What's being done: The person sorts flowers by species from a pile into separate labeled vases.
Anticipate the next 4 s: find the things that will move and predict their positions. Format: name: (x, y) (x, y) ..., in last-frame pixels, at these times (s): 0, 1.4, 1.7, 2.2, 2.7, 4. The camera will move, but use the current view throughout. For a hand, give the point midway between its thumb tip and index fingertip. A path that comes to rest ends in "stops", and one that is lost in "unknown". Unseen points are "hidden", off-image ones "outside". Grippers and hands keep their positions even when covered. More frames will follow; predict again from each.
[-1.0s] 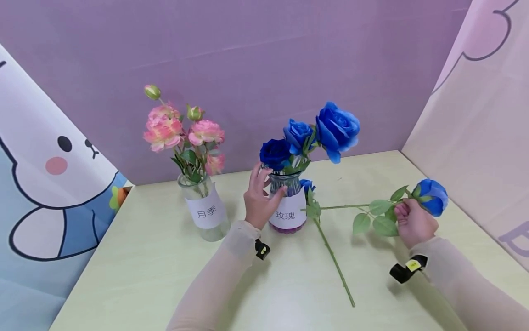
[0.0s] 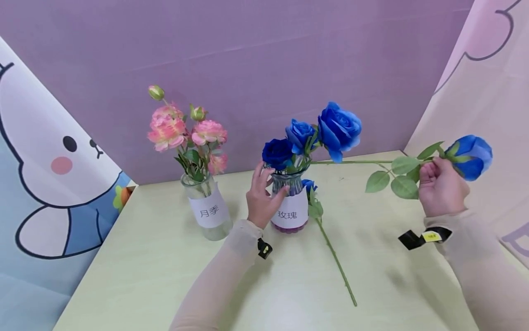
blue rose with broad leaves: (411, 164) (383, 106) (366, 114) (348, 117) (347, 105) (323, 110)
right hand: (438, 157) (386, 95) (367, 105) (345, 112) (347, 98) (317, 108)

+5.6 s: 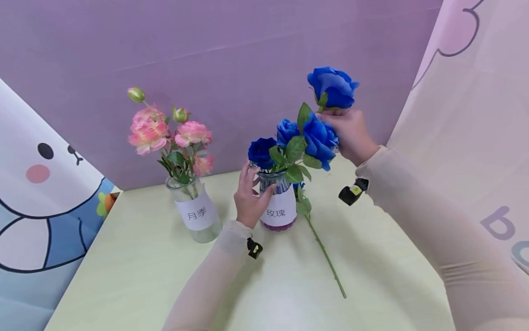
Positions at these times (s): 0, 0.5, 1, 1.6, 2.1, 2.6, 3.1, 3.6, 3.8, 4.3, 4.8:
blue rose with narrow leaves: (313, 230) (313, 230) (313, 230) (313, 230) (313, 230) (313, 230) (315, 228) (323, 207) (332, 194) (366, 198) (384, 188)
right hand: (316, 118) (309, 145) (299, 155) (302, 144) (297, 156) (312, 208) (310, 227) (318, 207) (328, 195) (355, 197) (373, 184)

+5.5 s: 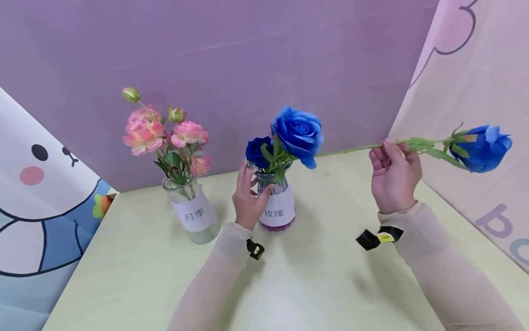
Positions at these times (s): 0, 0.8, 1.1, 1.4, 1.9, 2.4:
blue rose with narrow leaves: (415, 143) (365, 98) (347, 89) (333, 84) (312, 82) (315, 71)
right hand: (391, 142) (334, 106) (320, 109) (315, 109) (301, 93) (305, 73)

